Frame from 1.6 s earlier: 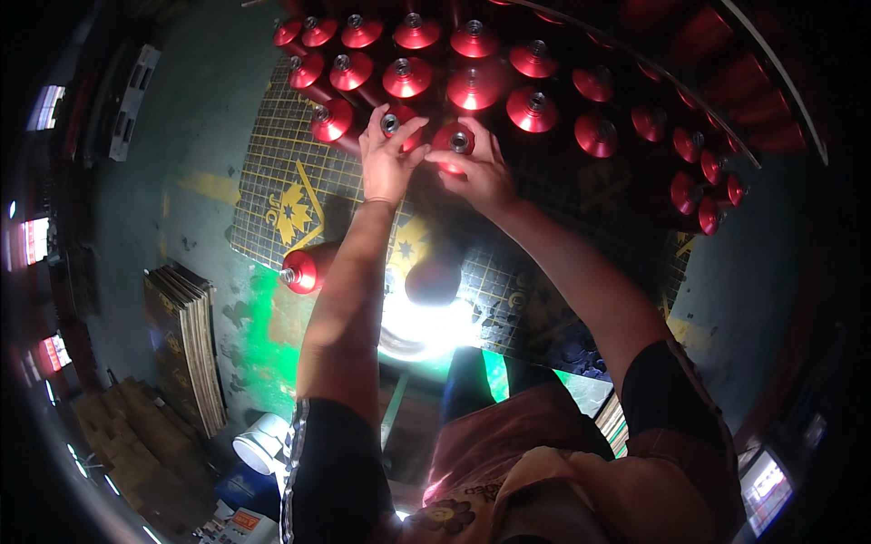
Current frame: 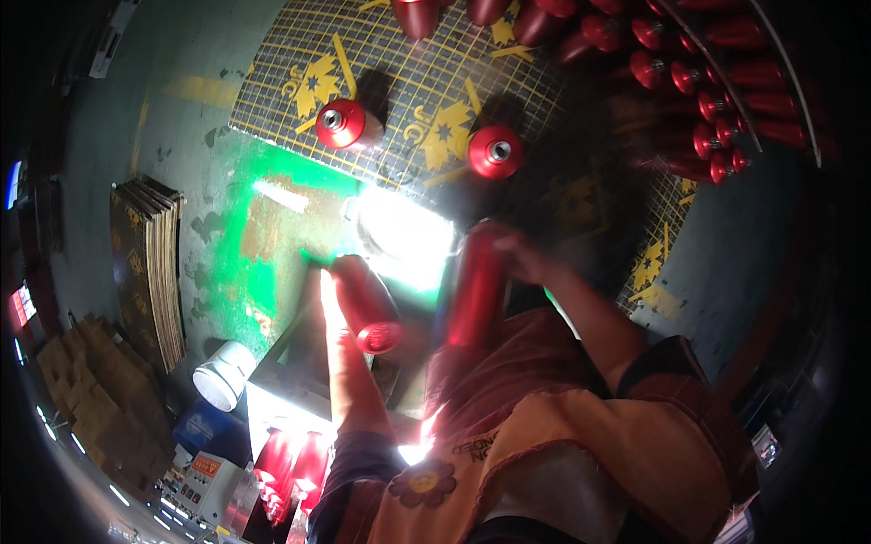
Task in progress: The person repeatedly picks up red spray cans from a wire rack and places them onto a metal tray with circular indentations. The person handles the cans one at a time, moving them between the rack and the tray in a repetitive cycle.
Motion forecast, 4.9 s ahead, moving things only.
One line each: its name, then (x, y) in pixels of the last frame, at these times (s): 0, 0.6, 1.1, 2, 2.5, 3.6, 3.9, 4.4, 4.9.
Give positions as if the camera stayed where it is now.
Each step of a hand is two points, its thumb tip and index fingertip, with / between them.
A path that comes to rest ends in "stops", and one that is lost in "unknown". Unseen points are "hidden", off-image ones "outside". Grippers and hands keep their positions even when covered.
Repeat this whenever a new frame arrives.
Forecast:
red aluminum can: (365, 302) (411, 141) stops
red aluminum can: (479, 286) (593, 159) (597, 169) stops
red aluminum can: (601, 24) (601, 24) (601, 25) (381, 311) (330, 314) (489, 203) (489, 207) (489, 213) (489, 219)
red aluminum can: (650, 57) (650, 57) (641, 56) (518, 316) (419, 307) (574, 220) (573, 227) stops
red aluminum can: (705, 140) (705, 140) (705, 140) (705, 140) (705, 140) (705, 140) (705, 140) (697, 125) (507, 258)
red aluminum can: (719, 166) (719, 166) (719, 166) (719, 166) (719, 166) (719, 166) (719, 166) (707, 156) (671, 302)
left hand: (346, 272)/(346, 257) (432, 160)/(429, 138) (603, 52)/(621, 30) (354, 262)/(370, 256) (328, 278)/(349, 269) (508, 228)/(524, 214) (646, 150)/(666, 131) (694, 143)/(709, 136) (480, 174)/(483, 138)
right hand: (497, 244)/(474, 233) (578, 190)/(579, 167) (618, 68)/(626, 45) (524, 242)/(488, 238) (407, 262)/(391, 252) (577, 245)/(578, 233) (704, 166)/(720, 150) (698, 156)/(708, 142) (721, 269)/(705, 236)

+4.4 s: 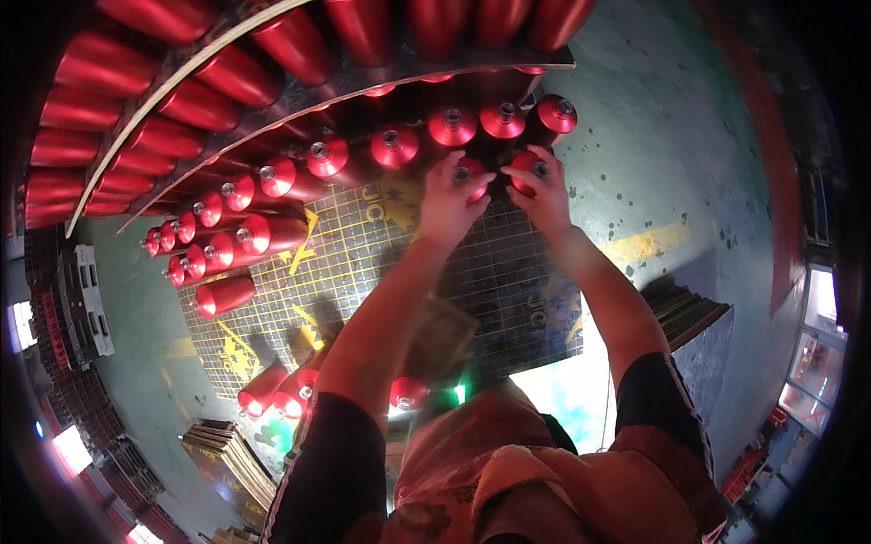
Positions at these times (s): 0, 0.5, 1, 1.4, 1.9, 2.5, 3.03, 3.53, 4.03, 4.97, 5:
red aluminum can: (470, 178) (319, 482) (351, 487) (346, 487) (287, 432) (317, 317) (325, 320) stops
red aluminum can: (528, 173) (447, 473) (390, 486) (380, 495) (501, 369) (494, 307) stops
red aluminum can: (393, 146) (393, 146) (393, 146) (393, 146) (393, 146) (393, 146) (396, 141) (325, 388) (365, 493) (351, 502) (349, 503)
red aluminum can: (554, 116) (554, 116) (554, 116) (554, 116) (554, 116) (554, 116) (553, 113) (601, 269) (405, 507) (388, 508) (390, 507)
left hand: (482, 202)/(491, 175) (271, 471)/(269, 446) (340, 471)/(344, 466) (345, 471)/(352, 466) (222, 450)/(217, 417) (337, 319)/(325, 307) (422, 156)/(418, 127) (254, 411)/(247, 366) (337, 490)/(344, 471) (335, 476)/(343, 461) (332, 477)/(339, 462)
right hand: (514, 189)/(509, 167) (470, 444)/(436, 419) (355, 468)/(351, 473) (348, 476)/(343, 481) (509, 373)/(494, 348) (494, 340)/(478, 328) (540, 129)/(539, 104) (647, 258)/(641, 216) (381, 479)/(365, 476) (374, 478)/(355, 471) (373, 479)/(354, 472)

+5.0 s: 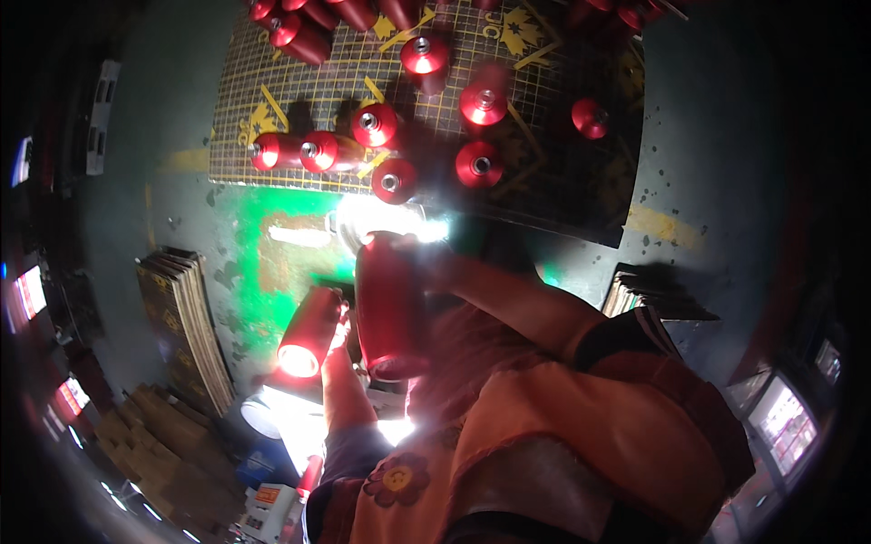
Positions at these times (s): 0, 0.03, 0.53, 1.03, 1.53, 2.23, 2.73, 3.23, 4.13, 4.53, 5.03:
red aluminum can: (310, 332) (309, 332) (462, 196) (562, 168) (567, 179) stops
red aluminum can: (392, 306) (396, 304) (641, 189) (624, 167) (630, 183) stops
red aluminum can: outside outside outside outside outside (547, 3) (349, 315) (337, 317) (509, 27) (547, 40) (545, 43)
red aluminum can: (623, 14) (623, 14) (623, 14) (623, 14) (623, 16) (645, 31) (469, 264) (400, 294) (633, 43) (612, 70) hidden
left hand: (306, 288)/(325, 269) (302, 287)/(321, 268) (439, 188)/(437, 136) (570, 190)/(585, 183) (597, 20)/(613, 2) (551, 9)/outside (296, 289)/(314, 268) (326, 294)/(329, 286) (479, 6)/outside (563, 63)/(572, 44) outside
right hand: (400, 241)/(371, 235) (399, 240)/(370, 234) (649, 199)/(665, 173) (609, 170)/(615, 152) (624, 33)/(627, 12) (672, 27)/(679, 17) (453, 185)/(417, 204) (362, 279)/(356, 281) (671, 51)/(677, 21) (601, 81)/(599, 56) outside

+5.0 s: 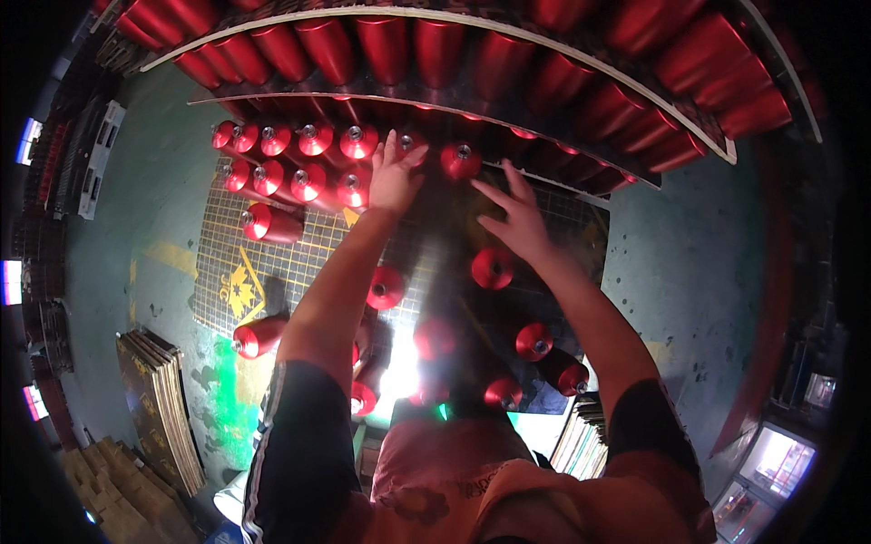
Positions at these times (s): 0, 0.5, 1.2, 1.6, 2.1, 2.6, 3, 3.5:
red aluminum can: (460, 160) (416, 150) (303, 474) (314, 462) (266, 425) (220, 315) (216, 325) (216, 325)
red aluminum can: hidden (494, 169) (391, 453) (358, 455) (325, 372) (294, 268) (295, 276) (295, 276)
left hand: (418, 180)/(425, 146) (427, 176)/(435, 143) (276, 466)/(288, 439) (294, 450)/(305, 432) (219, 423)/(228, 409) (223, 320)/(208, 311) (205, 291)/(193, 279) (267, 226)/(257, 207)
right hand: (484, 219)/(477, 184) (482, 170)/(488, 145) (380, 419)/(354, 414) (335, 433)/(324, 441) (285, 362)/(274, 325) (288, 294)/(267, 286) (322, 220)/(304, 199) (355, 198)/(343, 178)

